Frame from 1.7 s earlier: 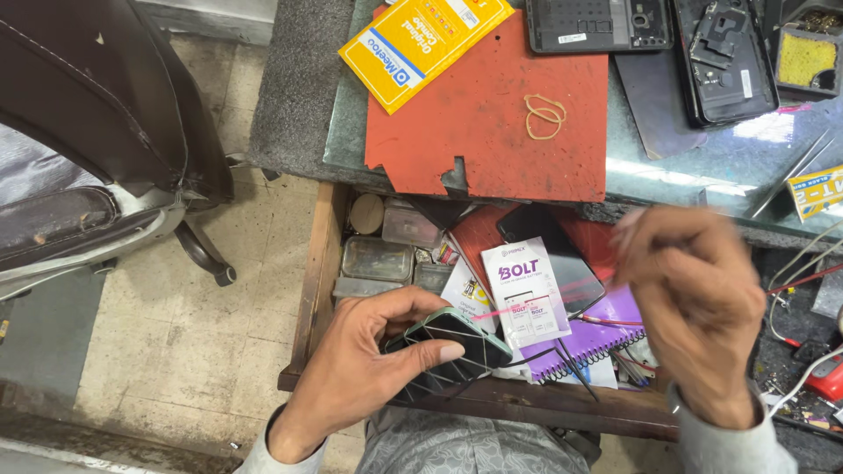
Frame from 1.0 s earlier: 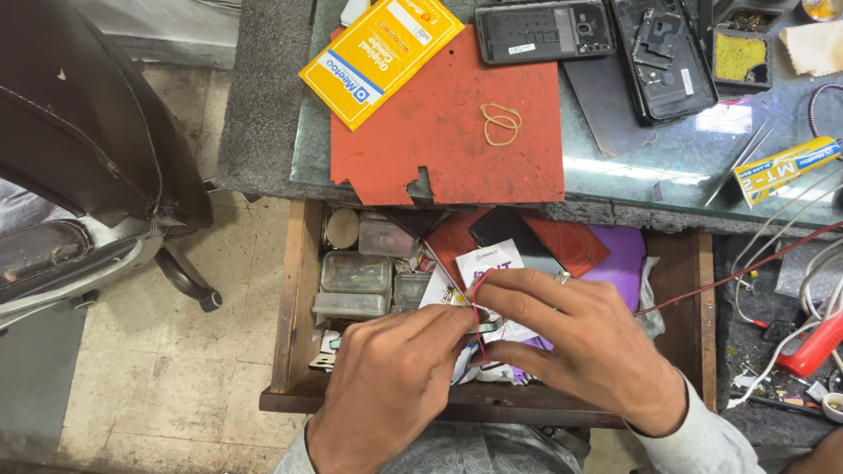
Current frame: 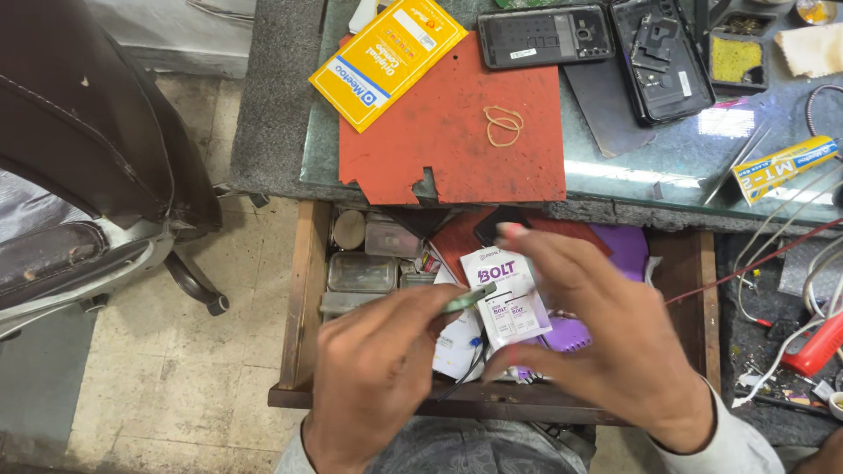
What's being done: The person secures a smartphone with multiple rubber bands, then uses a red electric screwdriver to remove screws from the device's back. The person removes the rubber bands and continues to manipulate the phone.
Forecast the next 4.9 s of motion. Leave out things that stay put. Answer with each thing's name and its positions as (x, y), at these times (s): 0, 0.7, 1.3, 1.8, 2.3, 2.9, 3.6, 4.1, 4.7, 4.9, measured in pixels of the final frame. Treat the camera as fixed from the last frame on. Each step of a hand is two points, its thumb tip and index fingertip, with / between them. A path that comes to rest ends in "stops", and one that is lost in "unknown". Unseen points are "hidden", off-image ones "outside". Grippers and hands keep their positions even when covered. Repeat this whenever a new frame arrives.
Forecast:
mint green smartphone: (461, 303) (427, 306) (420, 304) (490, 309) (481, 300) (492, 303) (426, 304) (358, 296) (287, 314) (297, 316)
pink rubber band: (648, 264) (570, 261) (492, 293) (491, 298) (489, 303) (479, 326) (394, 278) (316, 288) hidden hidden
left hand: (432, 316)/(448, 290) (417, 316)/(410, 289) (412, 293)/(408, 265) (462, 326)/(484, 297) (451, 319)/(459, 287) (465, 333)/(481, 288) (400, 290)/(389, 262) (336, 295)/(317, 273) (255, 305)/(235, 286) (272, 299)/(260, 287)
right hand: (510, 352)/(524, 232) (791, 257)/(661, 224) (671, 343)/(603, 312) (604, 435)/(488, 295) (595, 411)/(508, 315) (507, 433)/(474, 364) (762, 298)/(706, 334) (620, 260)/(598, 262) (526, 136)/(530, 121) (527, 148)/(530, 135)

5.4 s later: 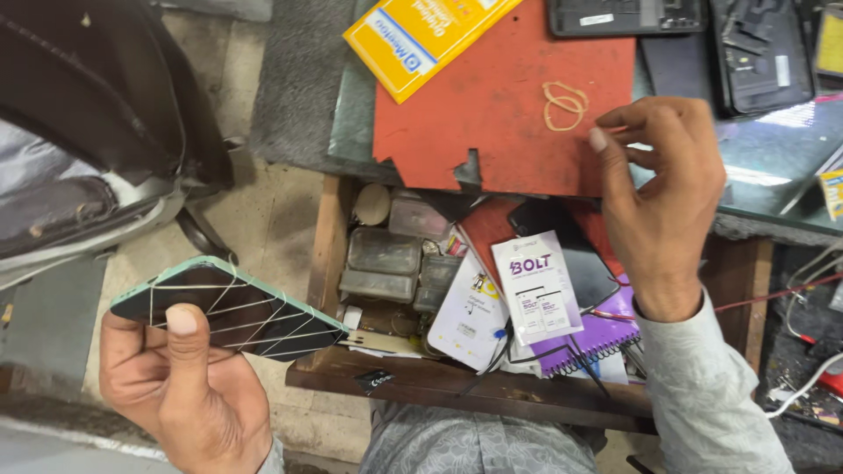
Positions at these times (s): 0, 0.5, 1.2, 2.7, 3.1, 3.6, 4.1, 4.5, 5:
mint green smartphone: (230, 313) (249, 317) (281, 325) (322, 323) (429, 358) (437, 332) (397, 299) (488, 300) (447, 299)
tan rubber band: (564, 105) (564, 105) (564, 105) (393, 272) (422, 308) (461, 327) (610, 259) (564, 265) (501, 273)
left hand: (190, 313)/(176, 308) (216, 320)/(194, 314) (258, 325)/(230, 307) (313, 322)/(296, 285) (441, 355)/(420, 254) (452, 320)/(437, 284) (381, 278)/(366, 245) (459, 317)/(478, 290) (436, 291)/(429, 259)
right hand: (602, 127)/(613, 120) (392, 346)/(377, 335) (376, 344)/(390, 341) (422, 276)/(400, 260) (465, 295)/(430, 238) (518, 363)/(512, 331) outside/(798, 209) (750, 258)/(493, 218) (840, 358)/(673, 303)

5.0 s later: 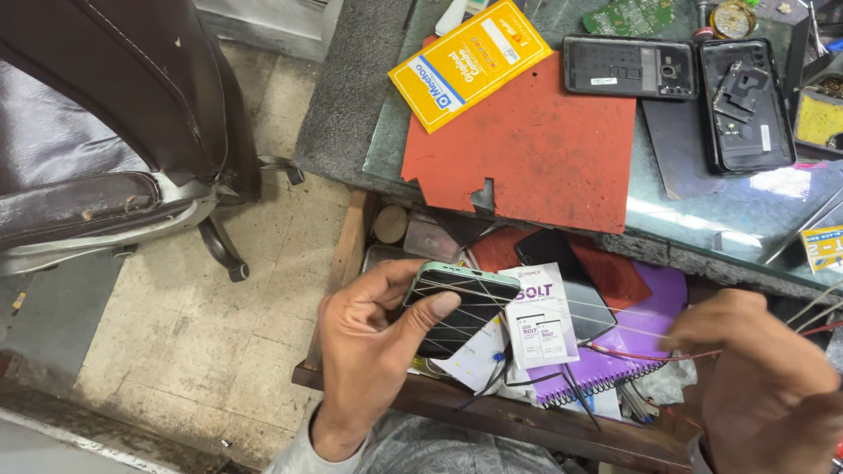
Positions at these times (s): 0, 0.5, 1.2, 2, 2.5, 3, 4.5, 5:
mint green smartphone: (458, 308) (512, 334) (507, 314) (406, 329) (156, 339) (219, 332) (514, 338) (440, 298)
tan rubber band: (507, 295) (514, 300) (526, 310) (405, 319) (126, 325) (186, 309) hidden hidden
tan rubber band: hidden hidden hidden hidden hidden hidden (544, 323) (639, 319)
left hand: (450, 299)/(446, 271) (487, 340)/(496, 316) (464, 327)/(493, 297) (376, 344)/(393, 306) (128, 348)/(100, 352) (180, 334)/(170, 332) (520, 328)/(514, 299) (426, 275)/(420, 251)
right hand: (807, 385)/(665, 336) (823, 292)/(618, 219) (535, 334)/(536, 311) (435, 319)/(430, 309) (353, 285)/(321, 245) (403, 353)/(408, 350) (619, 377)/(616, 355) outside/(810, 287)

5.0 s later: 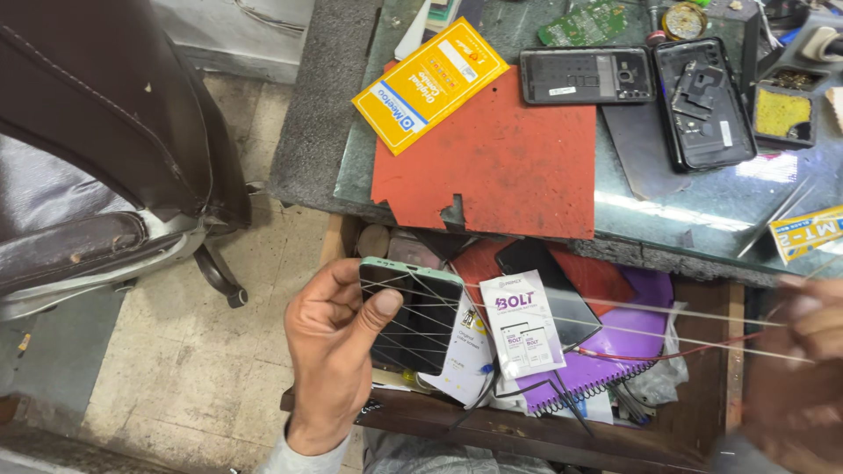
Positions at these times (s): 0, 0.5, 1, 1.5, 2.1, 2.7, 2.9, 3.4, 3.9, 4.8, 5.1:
mint green smartphone: (411, 316) (484, 337) (409, 309) (514, 338) (461, 330) (473, 341) (481, 346) (515, 340) (503, 306) (507, 363) (484, 309)
tan rubber band: (619, 320) (571, 312) (521, 304) (518, 316) (513, 330) (646, 344) (630, 344) (579, 331) (509, 314) (516, 309) (472, 261)
left hand: (394, 295)/(389, 271) (476, 341)/(484, 324) (401, 287)/(395, 261) (477, 358)/(499, 328) (461, 312)/(460, 290) (451, 329)/(446, 294) (460, 343)/(453, 304) (487, 358)/(507, 334) (490, 328)/(487, 292) (500, 317)/(488, 267) (466, 289)/(447, 238)
right hand: outside/(782, 277) (603, 451)/(486, 301) (825, 380)/(651, 375) outside/(497, 307) outside/(578, 404) (839, 429)/(791, 353) outside/(758, 373) (781, 456)/(534, 301) (562, 347)/(556, 321) (592, 318)/(571, 283) (512, 361)/(536, 258)

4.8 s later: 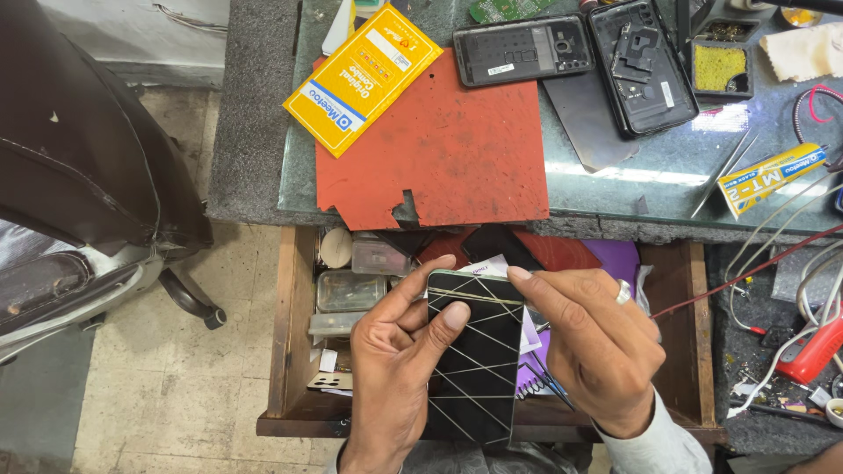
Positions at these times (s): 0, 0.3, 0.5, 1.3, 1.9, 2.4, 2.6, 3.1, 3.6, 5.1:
mint green smartphone: (474, 355) (445, 303) (458, 296) (411, 309) (463, 175) (399, 147) (388, 149) (386, 152) (384, 153) (373, 153)
tan rubber band: (479, 298) (428, 256) (408, 271) (441, 262) (468, 254) (416, 220) (413, 231) (419, 241) stops
red electric screwdriver: (811, 352) (811, 352) (811, 352) outside outside (525, 333) (505, 333) (502, 336) (494, 342) (502, 341)
left hand: (463, 309)/(447, 259) (422, 286)/(400, 236) (426, 299)/(398, 243) (412, 347)/(397, 280) (468, 199)/(457, 121) (333, 134)/(428, 113) (320, 146)/(421, 123) (316, 156)/(433, 134) (316, 158)/(427, 130) (305, 161)/(413, 127)
right hand: (553, 298)/(525, 267) (480, 352)/(493, 244) (496, 321)/(518, 233) outside outside (525, 335)/(523, 304) (498, 330)/(506, 291) (493, 332)/(502, 292) (483, 340)/(494, 298) (491, 335)/(502, 297)

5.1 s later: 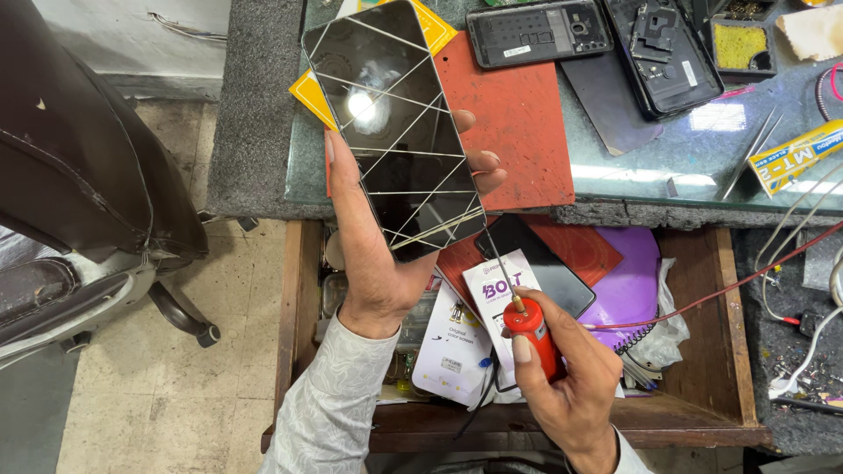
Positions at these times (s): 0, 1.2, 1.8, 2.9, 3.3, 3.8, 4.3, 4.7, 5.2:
mint green smartphone: (394, 132) (409, 135) (416, 139) (505, 195) (506, 199) (509, 207) (511, 210) (511, 212) (514, 220)
tan rubber band: (437, 228) (459, 225) (465, 227) (458, 267) (458, 269) (461, 274) (459, 275) (459, 277) (458, 282)
red electric screwdriver: (532, 338) (505, 352) (506, 351) (524, 350) (524, 352) (538, 346) (545, 343) (556, 337) (575, 324)
left hand: (321, 141)/(436, 104) (345, 147)/(466, 120) (352, 144)/(472, 122) (432, 143)/(553, 155) (438, 144)/(554, 164) (446, 152)/(556, 159) (446, 155)/(557, 166) (448, 156)/(562, 169) (454, 158)/(575, 191)
right hand: (520, 332)/(530, 291) (488, 353)/(494, 301) (488, 353)/(496, 301) (508, 352)/(516, 298) (508, 354)/(516, 299) (516, 344)/(532, 292) (523, 341)/(541, 287) (534, 330)/(551, 281) (551, 319)/(567, 268)

